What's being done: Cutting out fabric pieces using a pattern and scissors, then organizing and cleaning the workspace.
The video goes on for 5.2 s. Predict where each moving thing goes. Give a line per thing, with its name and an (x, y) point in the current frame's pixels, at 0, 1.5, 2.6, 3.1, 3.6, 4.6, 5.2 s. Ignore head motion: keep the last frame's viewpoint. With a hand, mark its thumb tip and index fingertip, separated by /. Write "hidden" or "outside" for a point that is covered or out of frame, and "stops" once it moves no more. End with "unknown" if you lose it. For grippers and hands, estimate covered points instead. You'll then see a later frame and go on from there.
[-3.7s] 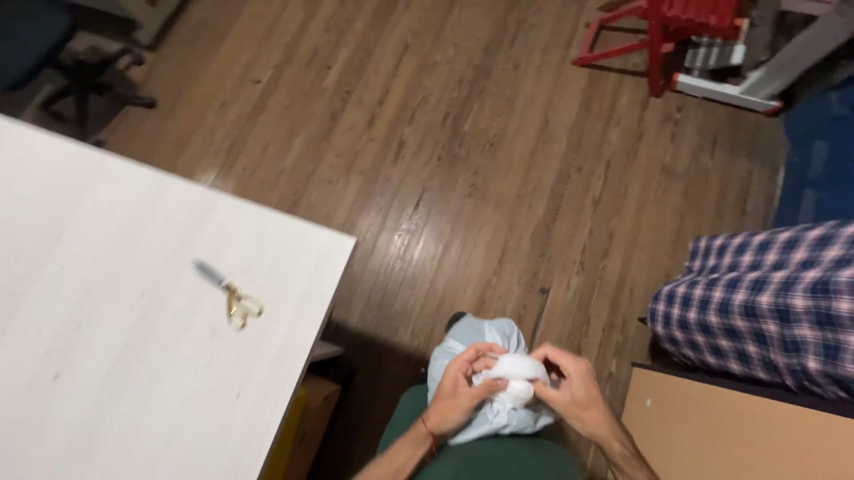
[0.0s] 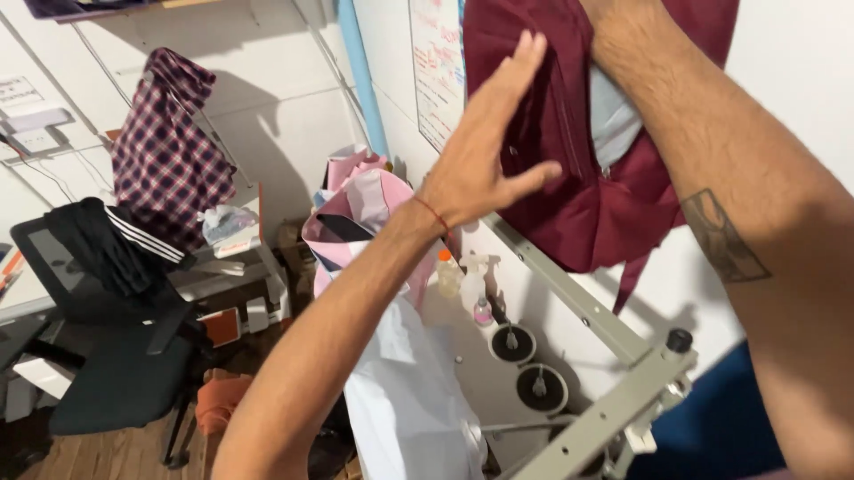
left hand: (555, 168)/(525, 47) (607, 136)/(561, 44) outside outside unknown

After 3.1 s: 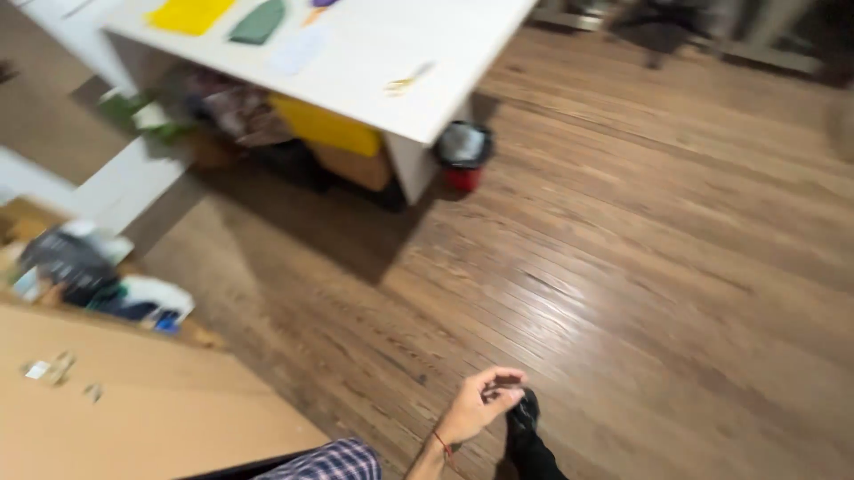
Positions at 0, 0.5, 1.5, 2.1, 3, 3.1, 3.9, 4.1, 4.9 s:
gold-handled scissors: (408, 79) (408, 79) (395, 106) (422, 105) (431, 106) (430, 106) (419, 136) (434, 138) (499, 25)
purple zip pouch: (322, 3) (322, 3) (322, 3) (322, 3) (322, 3) (322, 3) (304, 11) stops
left hand: (516, 393)/(520, 375) (368, 263)/(375, 256) (246, 76)/(222, 61) (328, 76)/(316, 62) (330, 30)/(324, 10) (332, 36)/(333, 15) outside (352, 2)/outside (311, 16)/(304, 8)

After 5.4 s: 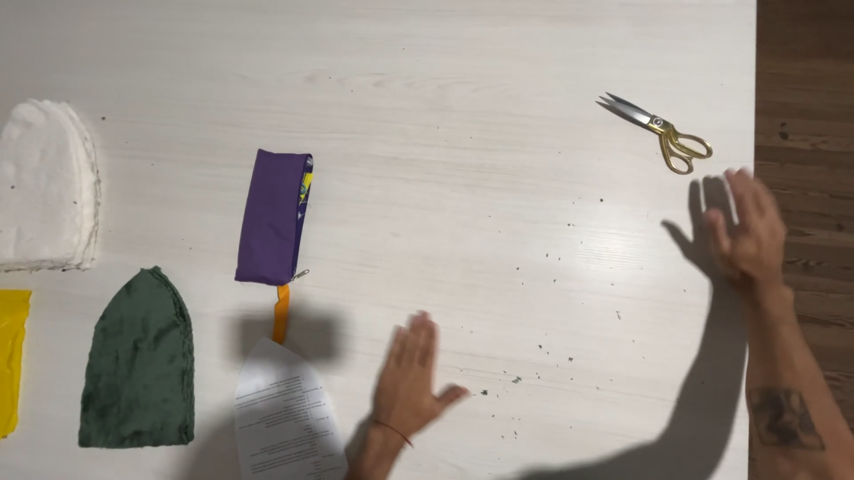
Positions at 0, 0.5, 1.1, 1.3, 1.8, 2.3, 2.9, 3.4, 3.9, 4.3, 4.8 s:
tiny dark fabric scraps: (527, 357) (527, 357) (547, 381) (548, 409) outside outside hidden hidden outside outside outside
left hand: (464, 389)/(423, 322) (495, 281)/(465, 220) (541, 295)/(555, 221) (544, 411)/(582, 335) outside/(517, 416) (445, 388)/(416, 320) outside outside outside outside outside
right hand: (707, 209)/(720, 182) (576, 253)/(588, 195) (578, 380)/(546, 315) (637, 288)/(639, 227) (551, 460)/(531, 383) outside outside/(560, 476) outside outside outside outside

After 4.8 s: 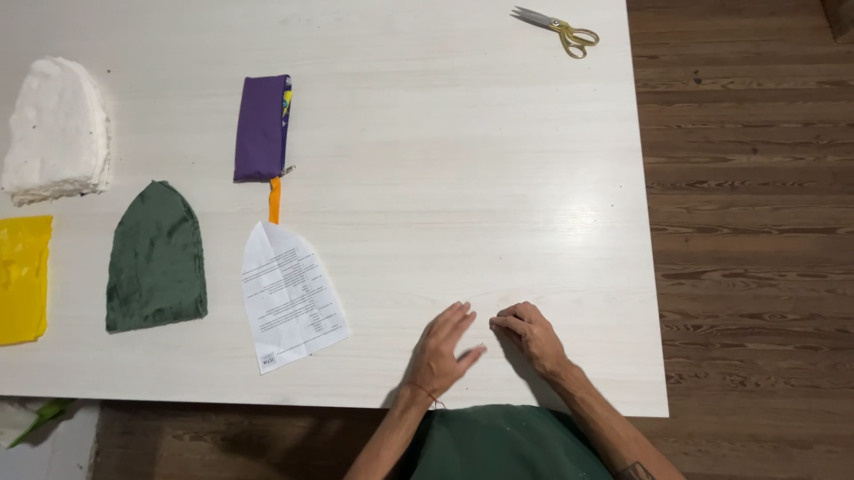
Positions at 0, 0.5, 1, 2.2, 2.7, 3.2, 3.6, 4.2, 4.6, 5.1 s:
tiny dark fabric scraps: (492, 325) (516, 322) (500, 329) (501, 331) (502, 329) (527, 330) hidden hidden hidden hidden
left hand: (484, 353)/(472, 315) (523, 358)/(510, 306) (478, 337)/(483, 315) (504, 356)/(507, 347) (490, 338)/(512, 328) (516, 334)/(522, 330) (577, 334)/(575, 313) (451, 343)/(402, 326) (527, 316)/(471, 281) (634, 294)/(600, 237)
right hand: (501, 331)/(495, 318) (521, 350)/(525, 311) (519, 333)/(505, 322) (530, 327)/(531, 315) (531, 326)/(530, 314) (536, 331)/(524, 324) (580, 316)/(555, 317) (719, 235)/(711, 238) (644, 238)/(640, 239) (598, 220)/(596, 220)

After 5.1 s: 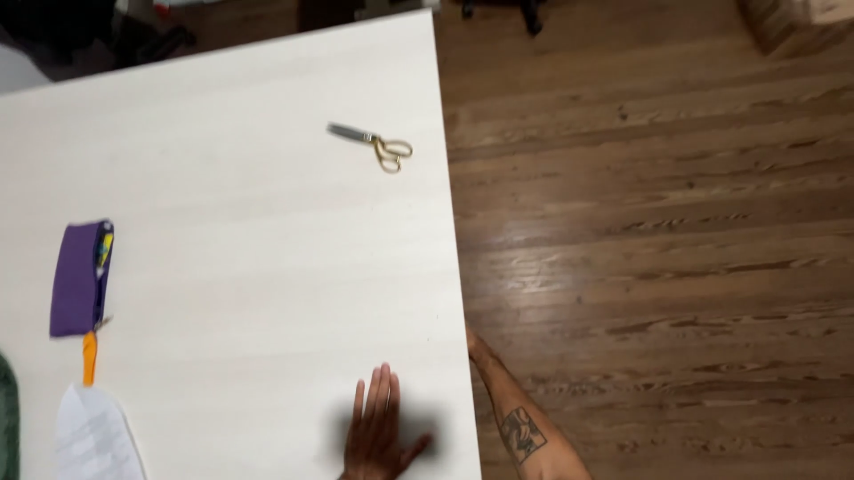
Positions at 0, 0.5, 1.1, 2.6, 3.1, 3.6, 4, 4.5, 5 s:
left hand: (432, 434)/(390, 374) (402, 396)/(391, 364) (290, 436)/(287, 437) outside outside outside (64, 367)/(64, 322) (71, 261)/(64, 238) (85, 348)/(69, 307)
right hand: (455, 310)/(452, 310) (501, 323)/(508, 308) (498, 317)/(500, 347) (140, 411)/(172, 385) (91, 440)/(111, 423) unknown

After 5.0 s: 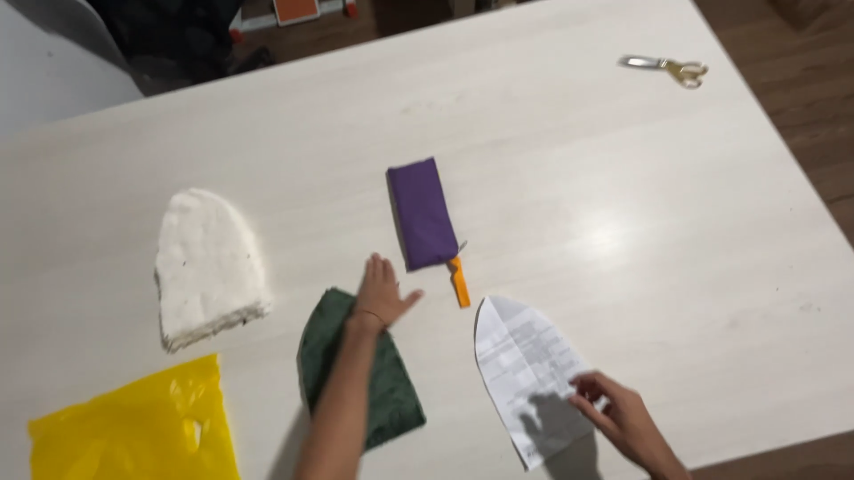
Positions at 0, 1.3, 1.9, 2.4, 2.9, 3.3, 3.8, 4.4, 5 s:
left hand: (421, 292)/(385, 258) (439, 371)/(425, 342) (428, 352)/(427, 353) (457, 365)/(443, 375) (448, 415)/(430, 419) (437, 430)/(435, 417) (485, 452)/(466, 453) (548, 460)/(534, 459) (402, 380)/(363, 341)
right hand: (573, 401)/(576, 393) (584, 407)/(580, 393) (604, 408)/(600, 396) (767, 300)/(803, 249) outside (647, 82)/outside (538, 337)/(503, 323) (550, 463)/(546, 462) (752, 351)/(760, 360)

